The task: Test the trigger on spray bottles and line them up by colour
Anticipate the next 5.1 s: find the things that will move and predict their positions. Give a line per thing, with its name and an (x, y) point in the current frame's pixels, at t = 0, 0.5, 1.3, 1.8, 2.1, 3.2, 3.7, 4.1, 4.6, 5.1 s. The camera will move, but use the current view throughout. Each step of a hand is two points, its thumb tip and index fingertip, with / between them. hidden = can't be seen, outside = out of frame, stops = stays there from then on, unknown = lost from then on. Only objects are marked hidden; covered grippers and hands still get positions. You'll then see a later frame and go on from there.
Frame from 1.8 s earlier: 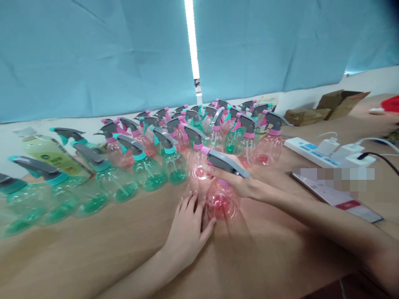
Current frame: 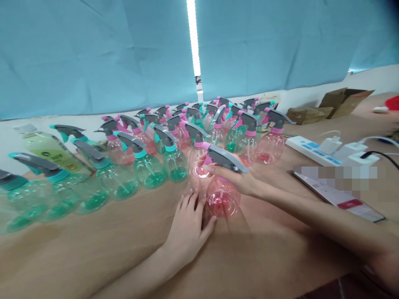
pink spray bottle with grey trigger head: (224, 186) (223, 186) (224, 186) (224, 187) (224, 186) (223, 186) (224, 186) (222, 187) (220, 190) (232, 180)
right hand: (206, 169)/(206, 168) (204, 168)/(213, 171) (205, 168)/(214, 173) (207, 170)/(215, 172) (206, 170)/(210, 170) (206, 170)/(216, 172) (204, 170)/(221, 171) (205, 167)/(209, 170) (206, 177)/(215, 177) (228, 194)/(234, 175)

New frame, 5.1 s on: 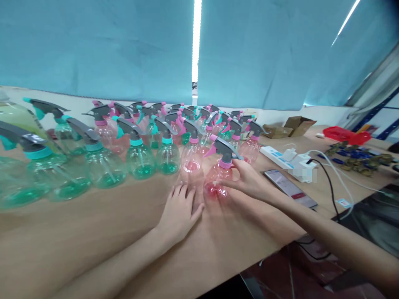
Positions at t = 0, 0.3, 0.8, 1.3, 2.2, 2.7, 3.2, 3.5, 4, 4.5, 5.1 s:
pink spray bottle with grey trigger head: (221, 171) (222, 154) (213, 143) stops
pink spray bottle with grey trigger head: (234, 140) (234, 140) (234, 140) (234, 140) (237, 145) (247, 165) (242, 163) (225, 168) (211, 171) (209, 175) (208, 169)
left hand: (201, 203)/(196, 191) (200, 202)/(194, 191) (199, 202)/(192, 189) (198, 201)/(192, 188) (199, 201)/(191, 187) (199, 200)/(192, 187) (199, 201)/(193, 189) (198, 203)/(194, 190) (187, 204)/(184, 189) stops
right hand: (217, 182)/(223, 169) (217, 160)/(223, 150) (209, 148)/(214, 135) (237, 146)/(237, 146) (233, 149)/(240, 141) (242, 167)/(246, 147) (227, 151)/(235, 155) (215, 157)/(219, 157) (199, 157)/(206, 162) (198, 156)/(201, 162) (195, 154)/(186, 151)

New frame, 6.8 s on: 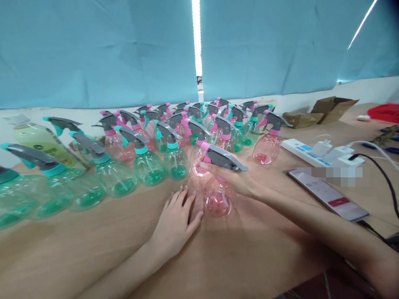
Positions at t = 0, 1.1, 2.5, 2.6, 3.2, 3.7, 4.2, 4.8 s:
right hand: (201, 166)/(207, 168) (200, 168)/(216, 170) (199, 166)/(207, 171) (198, 165)/(211, 171) (199, 164)/(220, 171) (197, 162)/(226, 170) (205, 163)/(220, 169) (209, 166)/(211, 167)

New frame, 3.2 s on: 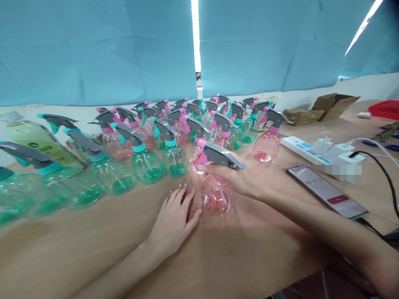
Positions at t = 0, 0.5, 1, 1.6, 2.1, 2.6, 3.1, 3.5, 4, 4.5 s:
right hand: (197, 162)/(219, 169) (195, 160)/(225, 168) (203, 161)/(218, 167) (208, 164)/(209, 165) (207, 164)/(205, 164) (206, 164)/(201, 158) (205, 163)/(202, 160) (204, 162)/(200, 159) (204, 161)/(203, 162) (201, 162)/(218, 172)

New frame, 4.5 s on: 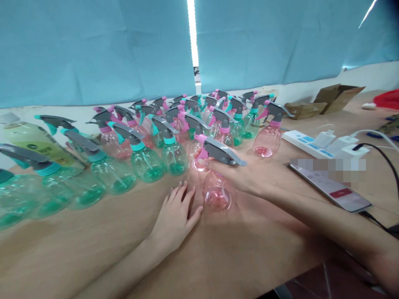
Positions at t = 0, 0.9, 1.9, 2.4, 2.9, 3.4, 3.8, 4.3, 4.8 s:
right hand: (200, 159)/(217, 168) (198, 160)/(208, 165) (198, 158)/(206, 164) (197, 158)/(207, 165) (198, 157)/(193, 149) (199, 156)/(194, 148) (198, 158)/(192, 147) (198, 161)/(189, 146) (197, 160)/(191, 151)

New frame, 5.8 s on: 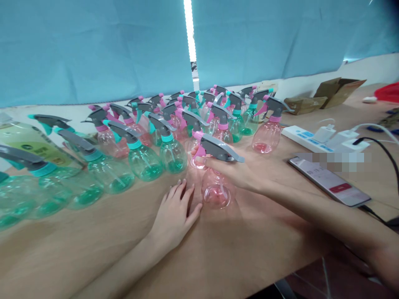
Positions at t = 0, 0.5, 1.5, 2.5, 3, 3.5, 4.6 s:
right hand: (197, 158)/(187, 145) (197, 157)/(193, 151) (197, 158)/(197, 157) (193, 158)/(203, 156) (193, 159)/(209, 159) (194, 159)/(209, 159) (194, 160)/(214, 161)

